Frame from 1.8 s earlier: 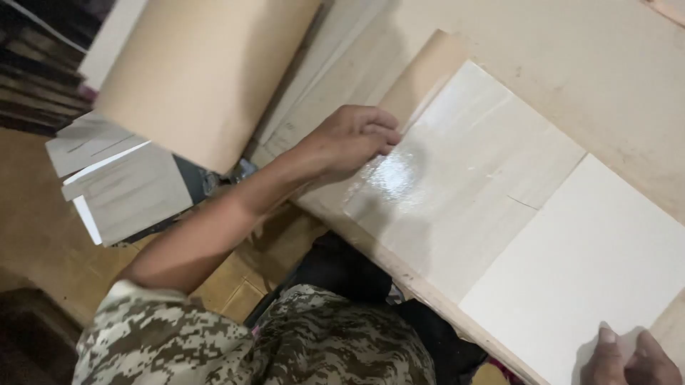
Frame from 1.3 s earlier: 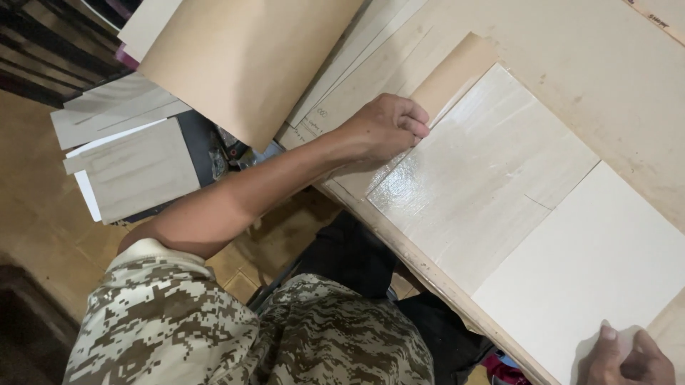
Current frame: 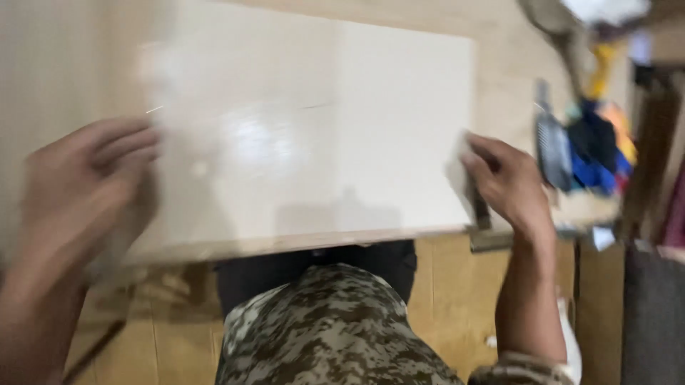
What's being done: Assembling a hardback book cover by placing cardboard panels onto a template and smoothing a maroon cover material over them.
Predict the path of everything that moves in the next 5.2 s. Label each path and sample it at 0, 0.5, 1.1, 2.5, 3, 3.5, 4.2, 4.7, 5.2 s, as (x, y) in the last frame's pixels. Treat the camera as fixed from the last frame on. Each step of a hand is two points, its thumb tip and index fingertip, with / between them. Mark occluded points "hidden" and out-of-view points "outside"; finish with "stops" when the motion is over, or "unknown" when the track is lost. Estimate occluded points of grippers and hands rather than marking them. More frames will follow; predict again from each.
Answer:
glue-coated cardboard panel: (246, 123) (246, 123) (246, 123) (246, 123) (246, 123) (279, 132) (241, 143) (169, 136) (169, 136)
left hand: (146, 155)/(151, 126) (141, 149)/(137, 122) (98, 161)/(104, 136) (171, 149)/(160, 122) (199, 152)/(184, 121) (233, 149)/(198, 121) (205, 98)/(179, 64) unknown
right hand: (468, 156)/(471, 138) (466, 158)/(470, 135) (466, 160)/(469, 144) (482, 161)/(477, 142) (487, 165)/(484, 141) (454, 158)/(449, 131) (483, 145)/(494, 127) (515, 147)/(526, 138) (351, 179)/(341, 171)

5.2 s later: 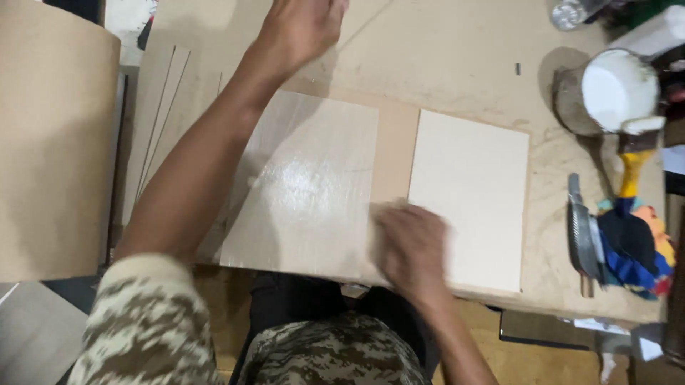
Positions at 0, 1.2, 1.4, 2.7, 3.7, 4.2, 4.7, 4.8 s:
narrow cardboard spine strip with handwriting: hidden hidden hidden hidden (175, 167) (346, 173) (378, 187) (379, 186)
left hand: (333, 16)/(346, 3) (393, 274)/(405, 210) (395, 271)/(407, 207) (156, 193)/(159, 182) (178, 187)/(166, 151) (342, 188)/(341, 187) (370, 215)/(370, 203) (375, 212)/(372, 204)
right hand: (391, 232)/(384, 223) (425, 238)/(434, 218) (426, 239)/(434, 218) (395, 254)/(402, 229) (408, 250)/(406, 233) (390, 255)/(392, 239) (390, 256)/(392, 250) (392, 257)/(392, 252)

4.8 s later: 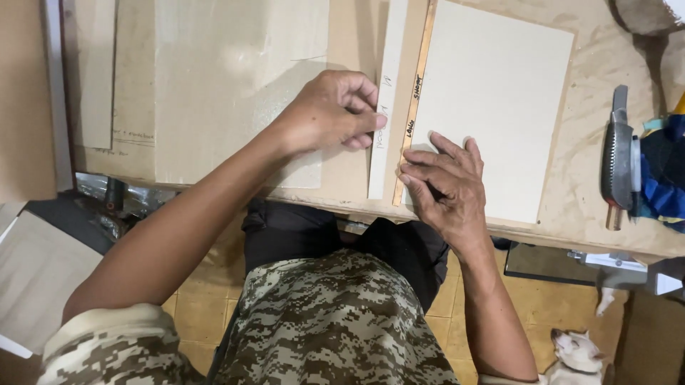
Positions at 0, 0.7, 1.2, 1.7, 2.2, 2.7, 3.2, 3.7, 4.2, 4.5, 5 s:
narrow cardboard spine strip with handwriting: (387, 91) (407, 103) (406, 104) (402, 96) (403, 101) (405, 96) (405, 96) (405, 94) (405, 96) (407, 90) (406, 98)
left hand: (382, 123)/(379, 114) (406, 123)/(401, 116) (403, 123)/(400, 115) (379, 105)/(391, 76) (393, 146)/(412, 84) (421, 89)/(430, 17) (420, 78)/(433, 19) (392, 135)/(434, 19) (391, 138)/(429, 25) (408, 122)/(438, 18) (405, 127)/(430, 27)
right hand: (400, 178)/(401, 172) (404, 178)/(405, 171) (404, 178)/(404, 172) (388, 193)/(396, 164) (388, 188)/(397, 160) (388, 178)/(392, 150) (388, 175)/(392, 151) (399, 173)/(407, 136) (375, 183)/(400, 130) (376, 188)/(400, 133) (395, 195)/(403, 140)

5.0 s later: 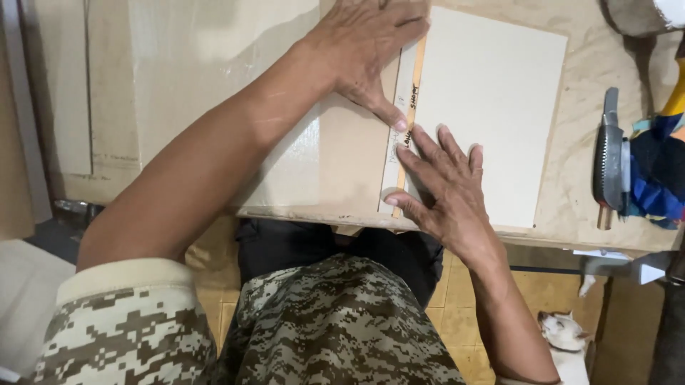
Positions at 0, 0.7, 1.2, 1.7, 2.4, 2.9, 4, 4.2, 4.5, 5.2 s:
glue-coated cardboard panel: (219, 75) (219, 75) (219, 75) (219, 75) (219, 75) (219, 75) (248, 98) (256, 108) outside (306, 102)
thin wooden spacer stick: (413, 105) (413, 105) (405, 113) (586, 65) (373, 133) (386, 118) (401, 101) stops
narrow cardboard spine strip with handwriting: (401, 105) (390, 140) stops
left hand: (401, 134)/(424, 30) (407, 42)/outside (394, 132)/(417, 29) (409, 76)/(400, 44) (372, 193)/(380, 110) (390, 179)/(384, 116) (135, 84)/(111, 114) (132, 88)/(129, 126) outside (222, 107)/(207, 73)
right hand: (392, 204)/(399, 149) (417, 152)/(407, 148) (419, 0)/(416, 1) outside (358, 244)/(358, 236) (446, 182)/(456, 168) (353, 111)/(349, 88) (355, 117)/(356, 108) (461, 62)/(460, 61) (393, 185)/(396, 173)

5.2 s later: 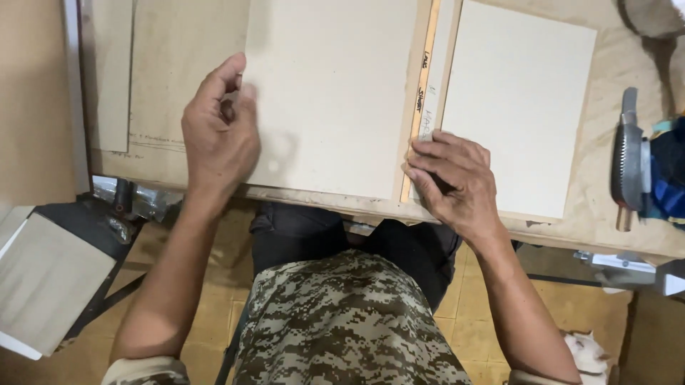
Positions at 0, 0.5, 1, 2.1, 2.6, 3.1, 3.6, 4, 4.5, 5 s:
glue-coated cardboard panel: (326, 91) (338, 96) (338, 96) (338, 95) (337, 87) (345, 95) (353, 102) (344, 91) stops
left hand: (249, 88)/(237, 57) (289, 92)/(257, 55) (292, 93)/(258, 54) (290, 92)/(258, 52) (283, 99)/(259, 61) (299, 112)/(262, 62) (301, 120)/(269, 73) (294, 103)/(263, 59) (298, 102)/(265, 57) (293, 98)/(268, 55)

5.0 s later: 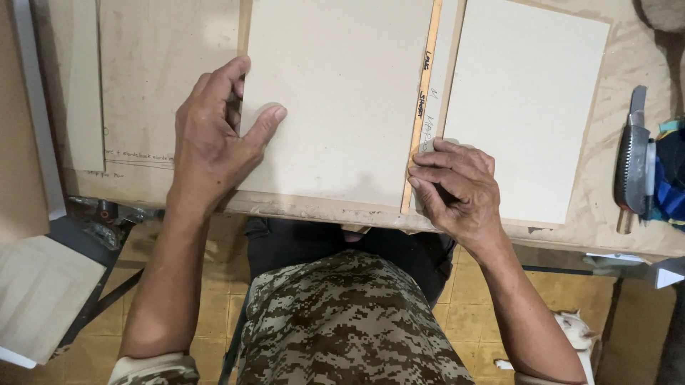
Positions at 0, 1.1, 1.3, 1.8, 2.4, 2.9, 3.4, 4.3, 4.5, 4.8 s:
thin wooden spacer stick: (423, 94) (423, 94) (423, 94) (423, 94) (423, 94) (423, 94) (423, 94) (417, 117) (417, 121) (511, 66)
left hand: (279, 109)/(248, 61) (282, 109)/(246, 68) (278, 106)/(243, 60) (282, 117)/(251, 70) (287, 122)/(254, 69) (273, 183)/(257, 76) (249, 211)/(250, 83) (430, 104)/(426, 36) (431, 111)/(407, 29) (412, 40)/(403, 0)
right hand: (414, 180)/(413, 174) (411, 180)/(411, 176) (413, 179)/(412, 173) (417, 76)/(424, 34) (428, 43)/(424, 12) (317, 79)/(308, 29) (270, 165)/(259, 112) outside outside outside

